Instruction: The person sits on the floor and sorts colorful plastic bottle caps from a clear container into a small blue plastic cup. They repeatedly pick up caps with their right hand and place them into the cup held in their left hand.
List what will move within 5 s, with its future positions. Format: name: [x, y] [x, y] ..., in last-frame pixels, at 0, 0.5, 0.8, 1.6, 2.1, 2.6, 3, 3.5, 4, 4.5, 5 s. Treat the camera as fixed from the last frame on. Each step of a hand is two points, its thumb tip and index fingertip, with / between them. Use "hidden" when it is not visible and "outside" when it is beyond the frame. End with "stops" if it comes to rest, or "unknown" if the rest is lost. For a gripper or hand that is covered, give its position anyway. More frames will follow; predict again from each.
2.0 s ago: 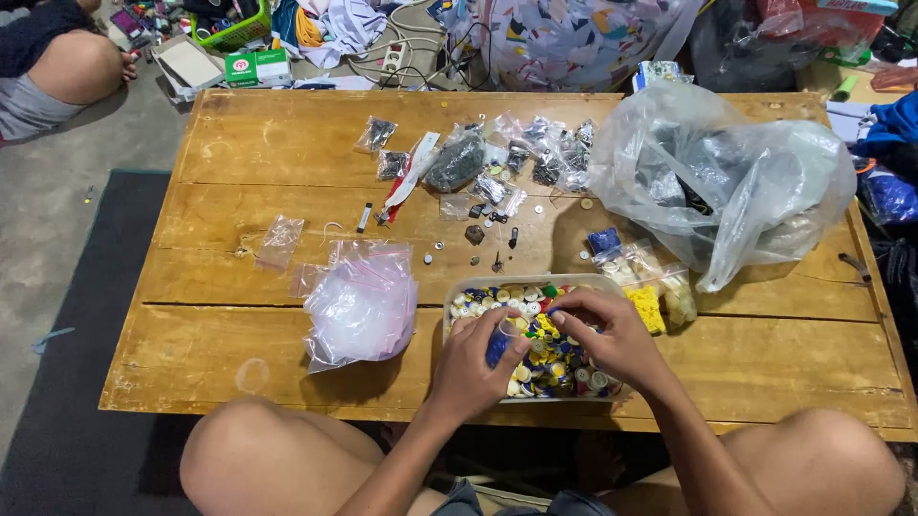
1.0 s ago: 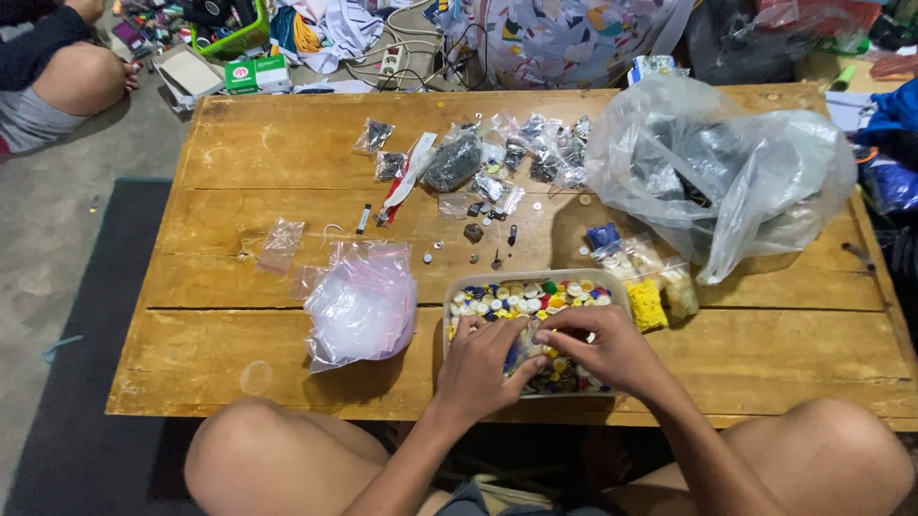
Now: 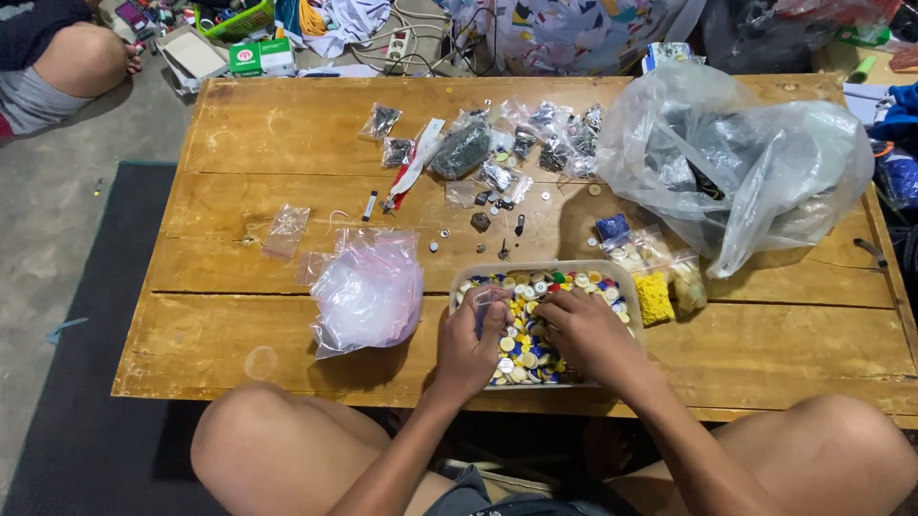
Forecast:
small clear bag of blue caps: [488, 308] [489, 310] [493, 310] [522, 344] [508, 322] stops
left hand: [500, 303]/[508, 296] [498, 302]/[509, 292] [503, 303]/[513, 293] [544, 354]/[541, 319] [522, 315]/[526, 306] [519, 313]/[518, 301] [523, 315]/[523, 305] stops
right hand: [550, 331]/[537, 312] [542, 354]/[531, 341] [546, 343]/[544, 335] [548, 336]/[532, 320] [568, 326]/[547, 302] [538, 347]/[529, 340] [556, 329]/[543, 315] [561, 315]/[551, 306] [569, 321]/[564, 310] [574, 303]/[560, 302] [565, 305]/[555, 292]

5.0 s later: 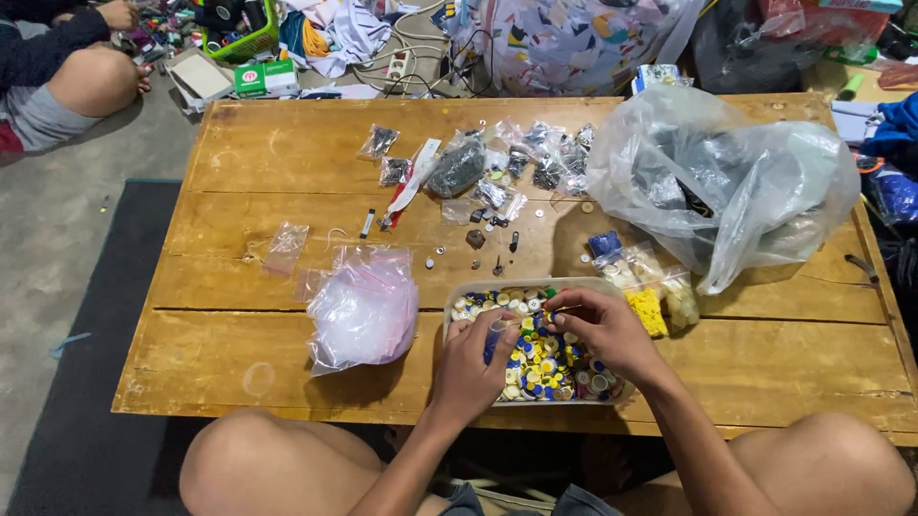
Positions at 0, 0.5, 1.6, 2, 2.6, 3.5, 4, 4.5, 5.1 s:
small clear bag of blue caps: [496, 340] [517, 352] [507, 344] [507, 344] [508, 346] [517, 357] [505, 339] [488, 335] [514, 349]
left hand: [513, 332]/[516, 320] [542, 353]/[535, 328] [530, 340]/[529, 328] [525, 337]/[528, 324] [530, 340]/[531, 329] [540, 355]/[536, 332] [521, 334]/[522, 333] [508, 321]/[509, 329] [536, 354]/[522, 344]
right hand: [555, 320]/[545, 308] [553, 333]/[546, 314] [570, 327]/[554, 316] [572, 331]/[556, 326] [570, 321]/[559, 313] [544, 336]/[530, 324] [568, 309]/[557, 300] [540, 328]/[533, 321] [550, 334]/[544, 318]

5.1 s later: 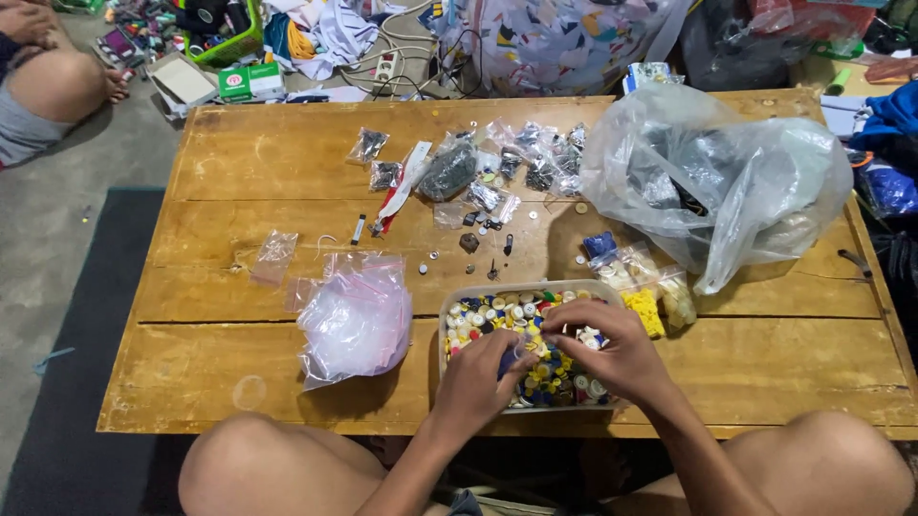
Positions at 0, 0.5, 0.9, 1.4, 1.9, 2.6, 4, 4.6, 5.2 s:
small clear bag of blue caps: [512, 357] [492, 346] [481, 349] [492, 352] [509, 368] [516, 371] [526, 384] [521, 374] [519, 375]
left hand: [535, 361]/[520, 351] [515, 341]/[511, 326] [505, 337]/[501, 323] [518, 351]/[513, 337] [528, 377]/[520, 347] [536, 387]/[532, 349] [536, 400]/[533, 369] [521, 382]/[530, 375] [529, 383]/[529, 376]
right hand: [549, 341]/[542, 326] [536, 343]/[526, 321] [541, 339]/[536, 330] [553, 351]/[546, 345] [575, 350]/[565, 337] [551, 371]/[538, 367] [553, 375]/[535, 370] [550, 379]/[542, 374] [543, 376]/[533, 368]

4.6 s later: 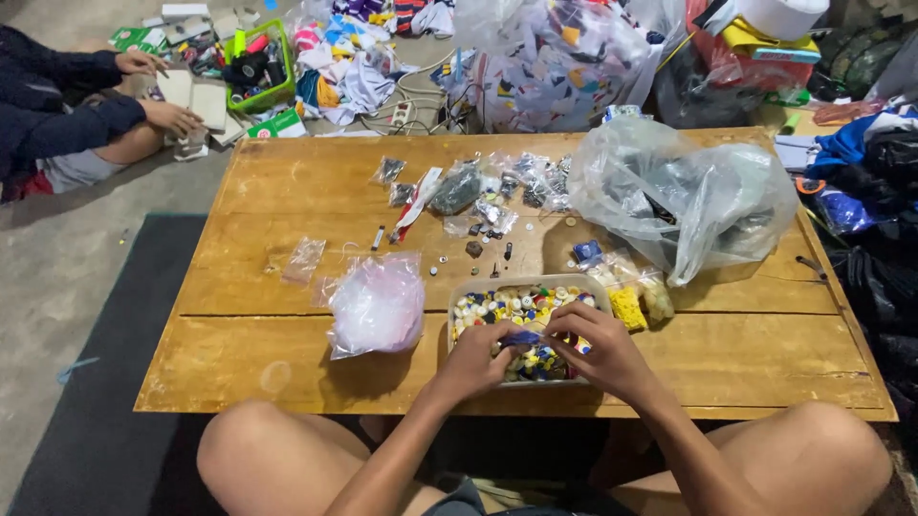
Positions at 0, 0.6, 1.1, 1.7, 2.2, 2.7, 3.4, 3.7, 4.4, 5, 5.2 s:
small clear bag of blue caps: [522, 340] [521, 338] [501, 331] [476, 316] [490, 323] [492, 324] [494, 325] [494, 325] [496, 321] stops
left hand: [522, 350]/[530, 342] [529, 346]/[529, 342] [534, 341]/[522, 309] [489, 301]/[490, 296] [518, 321]/[500, 308] [516, 314]/[505, 309] [517, 317]/[507, 310] [518, 316]/[507, 310] [517, 309]/[509, 306] [520, 310]/[511, 309] [526, 316]/[515, 309]
right hand: [547, 341]/[539, 334] [540, 338]/[532, 330] [558, 298]/[544, 290] [541, 338]/[539, 328] [560, 315]/[539, 302] [567, 312]/[549, 299] [556, 332]/[546, 327] [555, 332]/[543, 327] [547, 330]/[543, 326] [550, 318]/[539, 315] [549, 311]/[534, 302]

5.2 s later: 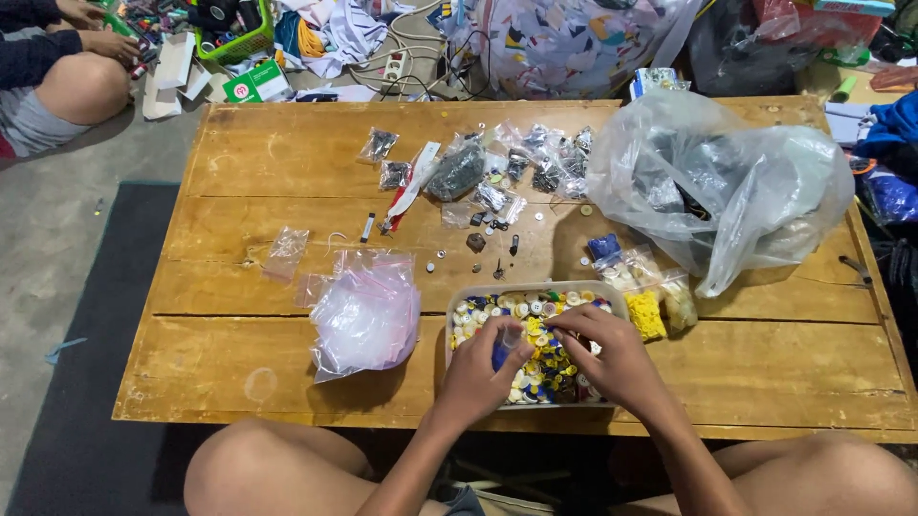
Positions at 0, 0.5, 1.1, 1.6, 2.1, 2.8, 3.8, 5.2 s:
small clear bag of blue caps: [505, 348] [518, 367] [464, 313] [464, 317] [491, 335] [493, 336] [496, 339] [500, 340]
left hand: [534, 347]/[521, 330] [551, 383]/[539, 340] [480, 298]/[481, 292] [487, 309]/[481, 296] [524, 334]/[504, 315] [524, 335]/[506, 316] [519, 335]/[510, 320] [521, 333]/[514, 319]
right hand: [559, 334]/[543, 323] [544, 362]/[529, 341] [553, 345]/[536, 324] [549, 365]/[529, 353] [564, 330]/[545, 317] [546, 344]/[537, 336] stops

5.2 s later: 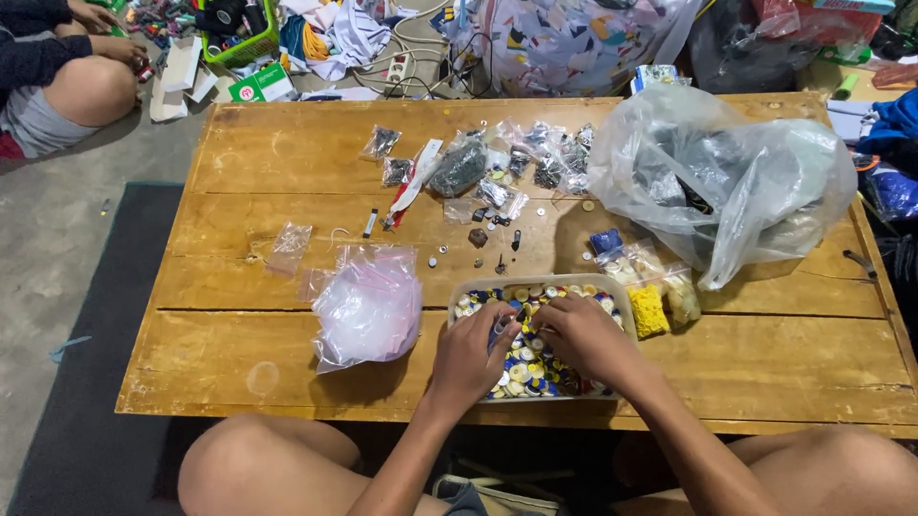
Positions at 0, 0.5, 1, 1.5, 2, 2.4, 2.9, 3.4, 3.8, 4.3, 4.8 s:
left hand: [520, 323]/[513, 311] [520, 324]/[513, 311] [520, 324]/[513, 312] [521, 324]/[514, 311] [522, 327]/[515, 313] [527, 350]/[522, 318] [525, 359]/[523, 323] [526, 342]/[520, 320] [522, 342]/[516, 319] [524, 341]/[515, 318] [524, 330]/[512, 314]
right hand: [545, 334]/[536, 326] [548, 309]/[540, 302] [541, 328]/[542, 322] [547, 341]/[533, 331] [546, 319]/[536, 313] [536, 318]/[522, 310] [530, 332]/[519, 326] [543, 322]/[527, 314] [541, 349]/[538, 338] [552, 318]/[541, 302] [555, 318]/[544, 302]

